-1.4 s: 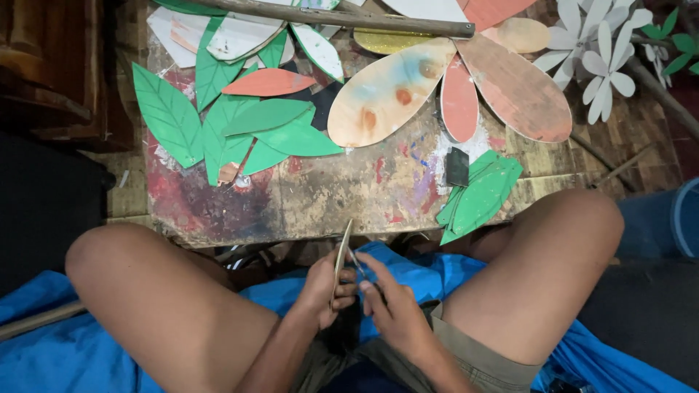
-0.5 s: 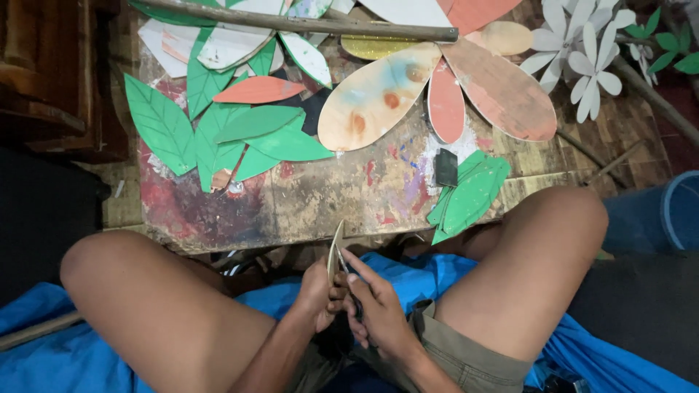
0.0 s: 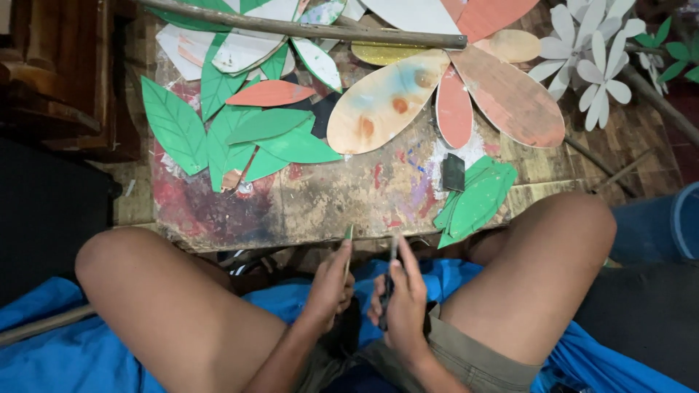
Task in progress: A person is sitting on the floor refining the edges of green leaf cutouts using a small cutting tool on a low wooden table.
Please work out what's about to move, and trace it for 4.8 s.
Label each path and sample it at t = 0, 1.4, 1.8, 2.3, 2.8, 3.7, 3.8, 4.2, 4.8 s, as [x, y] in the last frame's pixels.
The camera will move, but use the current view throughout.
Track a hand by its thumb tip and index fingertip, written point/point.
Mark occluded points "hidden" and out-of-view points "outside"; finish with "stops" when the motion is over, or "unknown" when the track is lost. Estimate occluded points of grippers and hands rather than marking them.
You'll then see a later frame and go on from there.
green leaf cutout: [347, 260] [340, 278] stops
black-handled craft knife: [388, 286] [367, 272] [364, 279] [367, 293] [355, 275] stops
left hand: [342, 244]/[352, 268] [339, 248]/[361, 273] [340, 251]/[357, 280] [341, 249]/[361, 283] [340, 248]/[351, 279] stops
right hand: [393, 266]/[401, 233] [361, 274]/[358, 244] [357, 277]/[355, 248] [363, 269]/[355, 245] [359, 276]/[352, 248] [358, 267]/[348, 242] [358, 271]/[348, 245] stops

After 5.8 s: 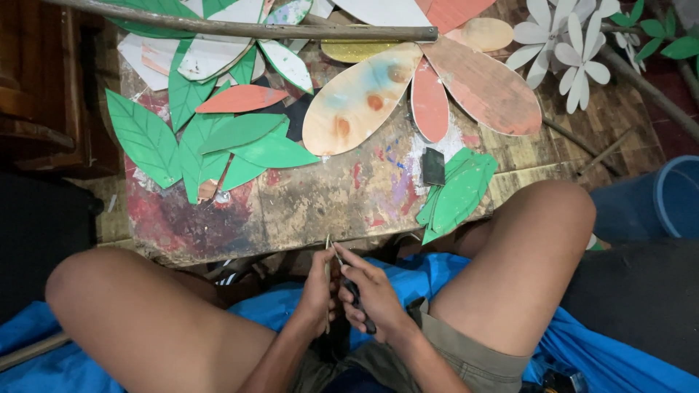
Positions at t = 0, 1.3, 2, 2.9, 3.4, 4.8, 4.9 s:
green leaf cutout: [328, 282] [327, 283] [330, 283] [330, 279] [329, 259] [332, 265] [331, 265]
black-handled craft knife: [354, 293] [352, 281] [347, 286] [344, 276] [365, 270] [351, 270] [351, 268]
left hand: [323, 249]/[349, 280] [322, 251]/[343, 276] [327, 253]/[346, 268] [329, 254]/[344, 271] [349, 260]/[334, 270] [343, 274]/[323, 273] [342, 273]/[321, 272]
right hand: [346, 270]/[337, 242] [344, 274]/[339, 244] [343, 288]/[338, 246] [340, 282]/[338, 247] [360, 272]/[359, 237] [361, 291]/[350, 254] [359, 289]/[350, 254]

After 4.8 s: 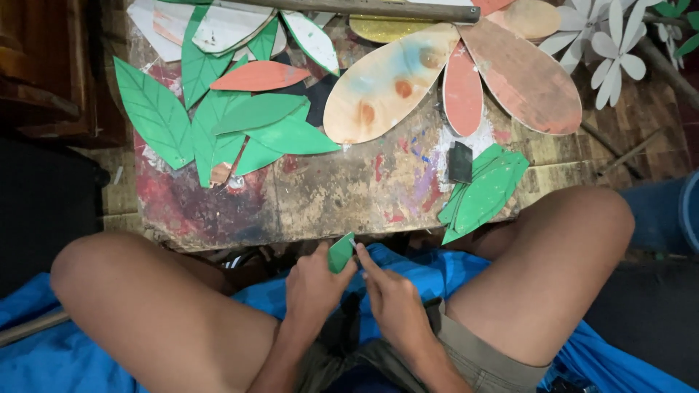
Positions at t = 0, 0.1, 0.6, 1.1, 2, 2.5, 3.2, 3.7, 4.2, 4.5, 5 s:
green leaf cutout: [340, 255] [339, 255] [340, 255] [340, 255] [340, 253] [339, 252] [338, 249] [339, 243] [343, 243] [354, 262] [347, 303]
black-handled craft knife: [360, 262] [361, 261] [366, 269] [368, 272] [368, 275] [368, 277] [370, 271] [365, 265] [375, 259] [389, 263] [384, 264]
left hand: [351, 265]/[330, 263] [350, 264]/[328, 262] [352, 263]/[330, 262] [353, 263]/[331, 264] [351, 261]/[329, 259] [348, 261]/[327, 260] [343, 262]/[325, 252] [339, 256]/[326, 248] [331, 263]/[341, 229] [350, 273]/[358, 241] [356, 265]/[355, 259]
right hand: [369, 284]/[360, 246] [368, 282]/[361, 246] [369, 281]/[365, 245] [370, 281]/[365, 246] [380, 289]/[360, 241] [360, 281]/[355, 247] [376, 290]/[357, 238] [358, 275]/[352, 236] [368, 266]/[357, 251] [367, 252]/[361, 249] [361, 265]/[363, 265]

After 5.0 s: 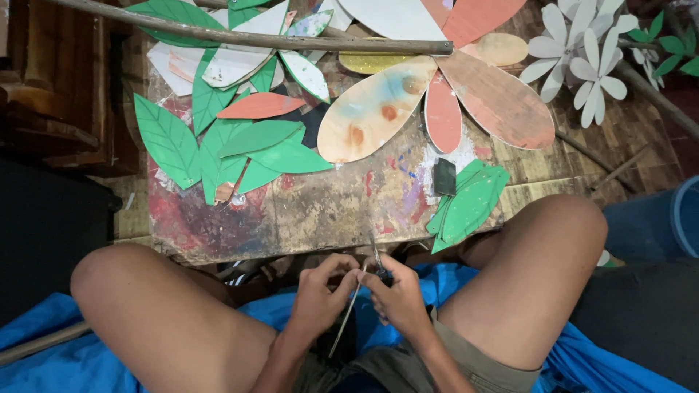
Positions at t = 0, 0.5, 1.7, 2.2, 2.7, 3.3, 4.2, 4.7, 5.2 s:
green leaf cutout: [347, 311] [347, 322] [360, 322] [367, 325] [370, 324] [364, 323] [363, 330] stops
black-handled craft knife: [382, 273] [376, 278] [371, 275] [369, 279] [371, 283] [373, 285] [375, 277] [375, 281] [375, 283]
left hand: [356, 275]/[355, 269] [353, 273]/[351, 278] [356, 276]/[341, 262] [356, 278]/[336, 267] stops
right hand: [360, 274]/[362, 275] [360, 279]/[354, 278] [356, 275]/[350, 278] [357, 276]/[351, 280] [361, 271]/[355, 278] [359, 273]/[353, 277] [359, 277]/[363, 296] [360, 278]/[357, 295] [362, 275]/[359, 291]

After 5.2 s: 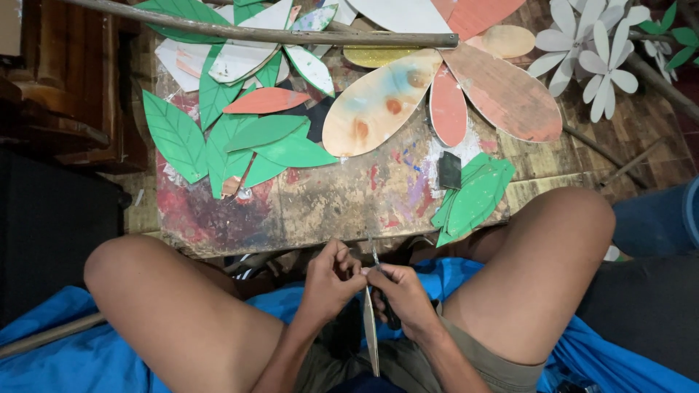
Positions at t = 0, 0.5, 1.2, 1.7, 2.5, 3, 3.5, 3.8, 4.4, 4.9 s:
green leaf cutout: [370, 326] [373, 328] [371, 328] [370, 321] [372, 320] [373, 312] [363, 311] stops
left hand: [364, 275]/[344, 267] [363, 280]/[340, 273] [361, 273]/[339, 267] [361, 269]/[353, 263] [364, 271]/[357, 271] [360, 267]/[359, 271] [352, 264]/[352, 273] [350, 263]/[349, 272] [348, 263]/[335, 251] [350, 271]/[341, 251]
right hand: [368, 272]/[365, 288] [364, 274]/[358, 286] [367, 272]/[360, 282] [369, 266]/[367, 282] [367, 269]/[362, 273] [369, 268]/[363, 270] [361, 288]/[356, 265] [358, 289]/[354, 262] [359, 291]/[355, 264] [357, 296]/[352, 269]

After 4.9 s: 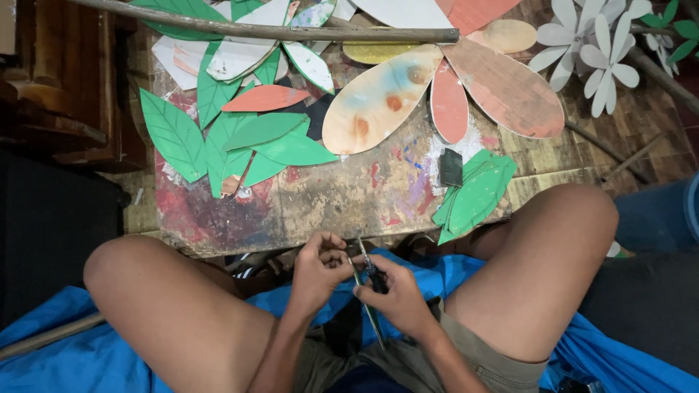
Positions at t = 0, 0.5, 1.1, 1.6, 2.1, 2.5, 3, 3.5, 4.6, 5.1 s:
left hand: [351, 267]/[342, 247] [351, 265]/[336, 252] [356, 262]/[332, 258] [354, 259]/[351, 254] [347, 259]/[343, 257] [358, 265]/[355, 260] [352, 273]/[349, 268] [355, 265]/[360, 263] [355, 263]/[344, 256] [356, 267]/[342, 259]

